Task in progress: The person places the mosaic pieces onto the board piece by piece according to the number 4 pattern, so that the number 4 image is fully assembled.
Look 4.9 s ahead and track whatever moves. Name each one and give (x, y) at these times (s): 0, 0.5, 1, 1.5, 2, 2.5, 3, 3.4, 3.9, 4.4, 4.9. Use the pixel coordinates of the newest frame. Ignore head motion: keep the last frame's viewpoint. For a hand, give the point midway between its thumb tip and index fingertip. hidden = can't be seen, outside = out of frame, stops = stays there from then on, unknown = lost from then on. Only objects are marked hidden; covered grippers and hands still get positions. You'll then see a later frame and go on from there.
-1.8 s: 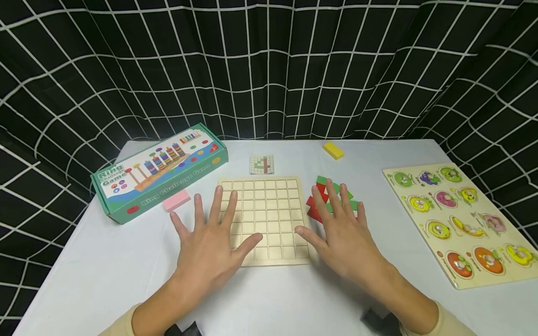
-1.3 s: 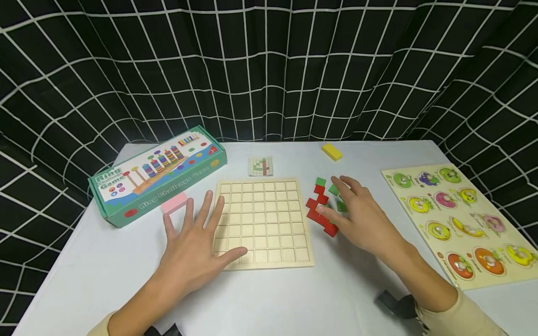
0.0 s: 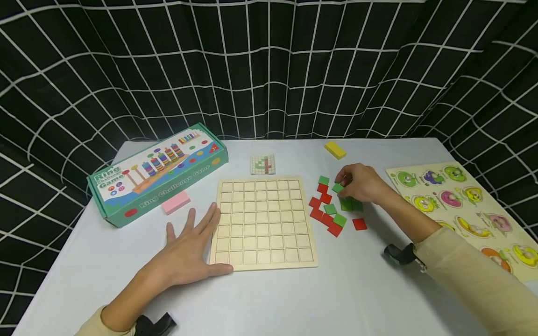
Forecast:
green square mosaic tile: (337, 188) (337, 188) (334, 185) (323, 182) (301, 182) (284, 182) (275, 183) stops
right hand: (342, 189) (341, 189) (339, 185) (329, 183) (308, 182) (290, 182) (282, 184) (280, 184) (278, 185) (278, 186) (281, 178)

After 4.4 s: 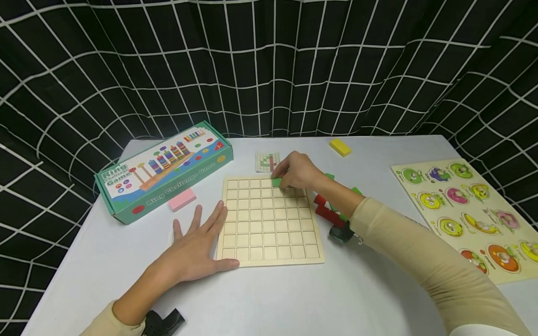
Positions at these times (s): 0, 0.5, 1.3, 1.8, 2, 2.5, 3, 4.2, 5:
green square mosaic tile: (330, 176) (330, 176) (330, 176) (330, 176) (330, 176) (328, 177) (327, 174) (323, 172) (307, 174)
right hand: (284, 183) (286, 176) (313, 165) (332, 169) (334, 172) (334, 175) (333, 174) (329, 171) (314, 174)

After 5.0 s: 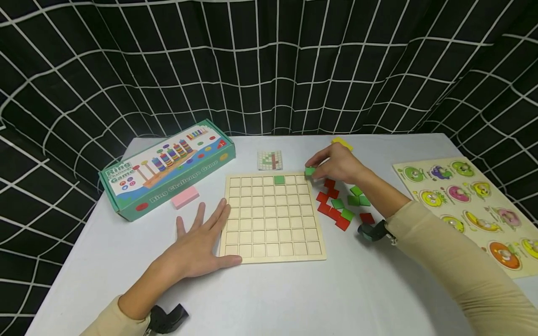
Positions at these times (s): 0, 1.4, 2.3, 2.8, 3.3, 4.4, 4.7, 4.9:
green square mosaic tile: (309, 172) (275, 187) (269, 190) stops
right hand: (316, 172) (282, 188) (275, 191) (275, 191) (274, 191) (291, 181) (302, 181) (310, 181)

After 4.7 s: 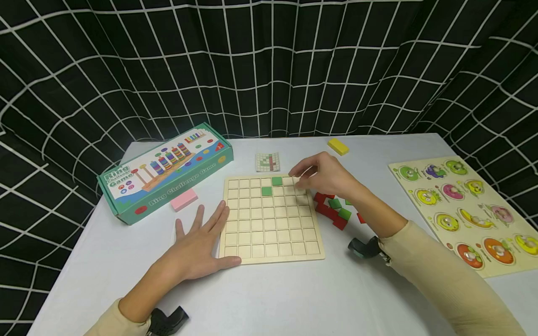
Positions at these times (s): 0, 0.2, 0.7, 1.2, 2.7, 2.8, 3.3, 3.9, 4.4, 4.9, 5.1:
green square mosaic tile: (353, 190) (353, 190) (353, 190) (353, 190) (352, 189) (352, 188) (352, 188) (352, 185) (346, 185) (332, 184) (325, 184)
right hand: (299, 181) (307, 181) (329, 184) (346, 181) (355, 188) (355, 188) (356, 188) (355, 185) (350, 183) (337, 183) (330, 183)

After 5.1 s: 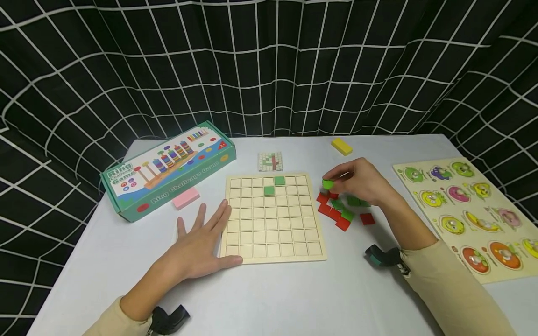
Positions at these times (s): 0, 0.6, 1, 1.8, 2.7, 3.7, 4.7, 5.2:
green square mosaic tile: (328, 185) (305, 189) (293, 191) (278, 195) (262, 199) (257, 201) stops
right hand: (334, 184) (311, 189) (300, 192) (283, 196) (268, 200) (265, 202) (266, 200) (277, 191)

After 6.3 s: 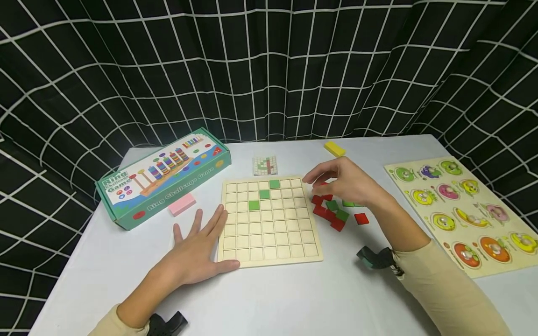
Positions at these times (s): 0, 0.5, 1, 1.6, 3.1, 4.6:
green square mosaic tile: (348, 203) (348, 203) (348, 203) (347, 201) (346, 199) (335, 197)
right hand: (314, 188) (327, 192) (339, 194) (348, 197) (350, 202) (341, 196)

